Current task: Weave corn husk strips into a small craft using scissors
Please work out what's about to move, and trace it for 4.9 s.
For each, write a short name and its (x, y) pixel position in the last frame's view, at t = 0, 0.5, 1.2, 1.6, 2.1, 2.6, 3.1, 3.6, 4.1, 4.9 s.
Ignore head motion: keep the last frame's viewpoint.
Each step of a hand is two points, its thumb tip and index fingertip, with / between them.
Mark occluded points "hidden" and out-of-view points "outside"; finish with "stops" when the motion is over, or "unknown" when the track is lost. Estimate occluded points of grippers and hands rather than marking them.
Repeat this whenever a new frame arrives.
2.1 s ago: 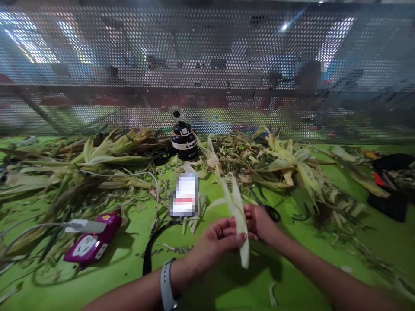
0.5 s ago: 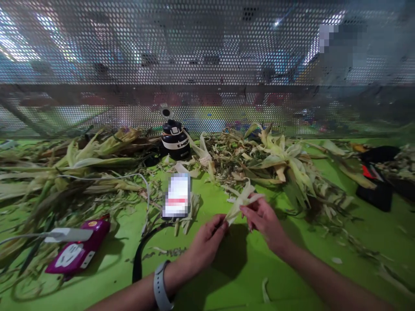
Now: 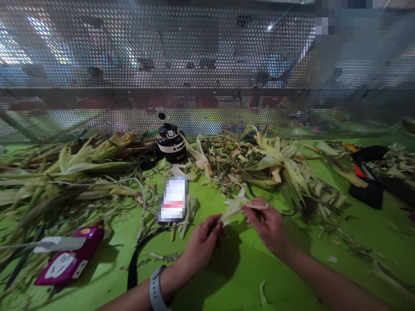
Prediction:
pale green corn husk bundle: (236, 207) (239, 207) (217, 223) (229, 190) (225, 199) (209, 191) (209, 191) (213, 188) (227, 189) (232, 225)
thin corn husk tying strip: hidden hidden hidden hidden hidden hidden (243, 187) (232, 195) (228, 200) (234, 231)
left hand: (226, 223)/(228, 221) (223, 224)/(227, 224) (206, 213)/(205, 214) (213, 186)/(215, 188) (235, 215)/(236, 216) (216, 203)/(216, 206) (214, 200)/(216, 201) (217, 192)/(222, 192) (229, 200)/(231, 204) (237, 230)/(240, 243)
right hand: (243, 210)/(242, 212) (258, 187)/(260, 190) (238, 232)/(235, 246) (237, 210)/(238, 220) (228, 217)/(228, 230) (236, 204)/(236, 201) (243, 176)/(248, 178) (237, 176)/(239, 170) (233, 189)/(234, 186) (238, 229)/(228, 220)

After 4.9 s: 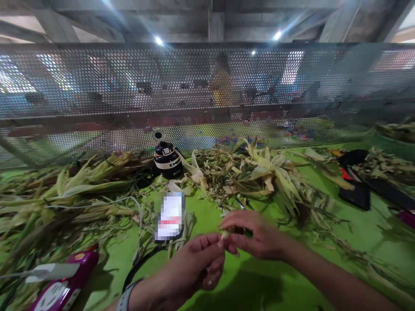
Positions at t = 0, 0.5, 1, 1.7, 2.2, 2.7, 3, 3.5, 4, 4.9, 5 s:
pale green corn husk bundle: (224, 236) (227, 230) (229, 225) (225, 240) (240, 248) (267, 270) (242, 219) (233, 218) (241, 240) (224, 195) (228, 203)
thin corn husk tying strip: (227, 242) (230, 253) (243, 215) (227, 240) (230, 242) (227, 227) (226, 219) (225, 233) (228, 231) (216, 212) (218, 218)
right hand: (231, 239)/(222, 232) (234, 207)/(236, 213) unknown

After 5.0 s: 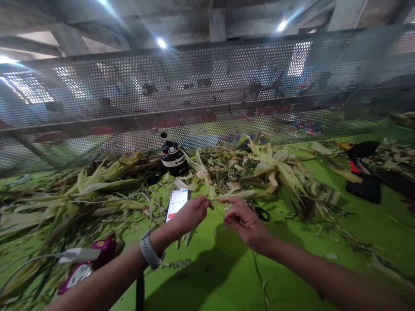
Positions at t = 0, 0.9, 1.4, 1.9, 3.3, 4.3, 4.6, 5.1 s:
pale green corn husk bundle: (230, 196) (233, 203) (229, 211) (240, 233) (235, 241) (241, 266) (241, 265) (236, 242)
thin corn husk tying strip: (220, 210) (218, 219) (221, 216) (230, 221) (232, 228) (233, 228) (231, 233) (225, 221)
left hand: (211, 201)/(209, 210) (221, 211)/(221, 212) (220, 215)/(222, 205) (230, 228)/(233, 238) (228, 231)/(224, 239) (230, 247)/(227, 248) (231, 238)/(224, 244) (224, 225)/(221, 230)
right hand: (224, 219)/(226, 226) (216, 225)/(221, 227) (223, 215)/(224, 225) (227, 212)/(231, 221) (237, 226)/(241, 233) (232, 215)/(244, 214) (221, 207)/(221, 201) (224, 225)/(233, 237)

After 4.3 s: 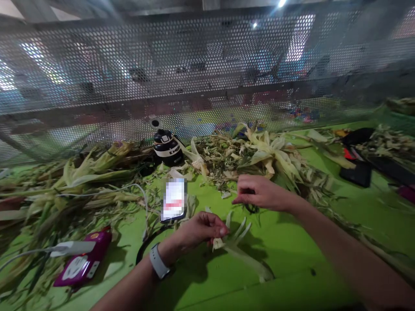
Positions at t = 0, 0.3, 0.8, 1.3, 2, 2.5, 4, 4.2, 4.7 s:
pale green corn husk bundle: (239, 251) (238, 249) (234, 229) (234, 231) (236, 232) (237, 234) (244, 237) (244, 237) (232, 230)
thin corn husk tying strip: (231, 216) (228, 220) (222, 209) (224, 209) (226, 218) stops
left hand: (228, 234)/(224, 235) (228, 225)/(221, 231) (221, 213)/(219, 218) (222, 215)/(219, 218) (224, 217)/(220, 220) (224, 219)/(220, 222) (227, 227)/(225, 225) (227, 227)/(224, 225) (225, 227)/(224, 221)
right hand: (230, 203)/(241, 202) (218, 196)/(218, 190) (222, 213)/(231, 224) (226, 220)/(229, 228) (229, 221)/(230, 230) (230, 216)/(226, 216) (228, 223)/(230, 227) (229, 225)/(231, 228) (229, 244)/(224, 230)

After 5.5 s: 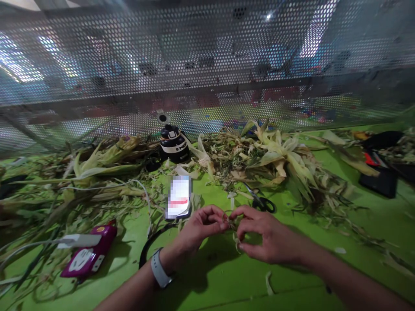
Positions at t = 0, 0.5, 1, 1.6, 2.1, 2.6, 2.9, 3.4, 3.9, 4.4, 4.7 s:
pale green corn husk bundle: (240, 237) (236, 233) (231, 222) (233, 226) (236, 216) (238, 226) (237, 234) (243, 239) (249, 238) (244, 239) (244, 230)
thin corn husk tying strip: (230, 222) (230, 219) (231, 217) (233, 219) (231, 209) (227, 214) (228, 221) (230, 221) (226, 216) (234, 225) (231, 212)
left hand: (229, 227)/(225, 220) (224, 225)/(229, 221) (220, 225)/(230, 222) (224, 226)/(234, 226) (220, 212)/(215, 206) (217, 209)/(213, 202) (221, 214)/(217, 209) (225, 219)/(220, 214) (212, 201)/(212, 205) (235, 226)/(230, 239) (224, 212)/(226, 215)
right hand: (242, 247)/(241, 246) (235, 241)/(236, 237) (235, 221)/(229, 218) (235, 223)/(234, 227) (248, 218)/(246, 222) (246, 223)/(247, 228) (247, 231)/(247, 231) (249, 233)/(248, 240) (249, 230)/(249, 232) (243, 234)/(242, 236) (238, 216)/(238, 218)

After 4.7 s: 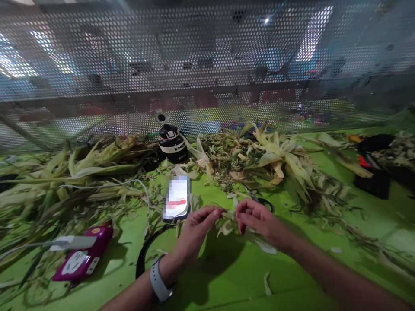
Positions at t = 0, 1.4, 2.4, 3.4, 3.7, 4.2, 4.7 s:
pale green corn husk bundle: (243, 231) (225, 247) (232, 229) (228, 229) (224, 216) (234, 241) (242, 244)
thin corn husk tying strip: (230, 213) hidden hidden (229, 220) (227, 207) (234, 228) (236, 219)
left hand: (223, 213)/(225, 215) (226, 250)/(226, 261) (226, 230)/(234, 223) (228, 225)/(227, 228) (204, 198)/(201, 200) (230, 232)/(224, 236) (236, 235)/(233, 237)
right hand: (237, 216)/(237, 218) (233, 250)/(231, 252) (232, 247)/(232, 251) (232, 224)/(229, 221) (239, 214)/(243, 221) (245, 207)/(251, 217) (244, 192)/(242, 200)

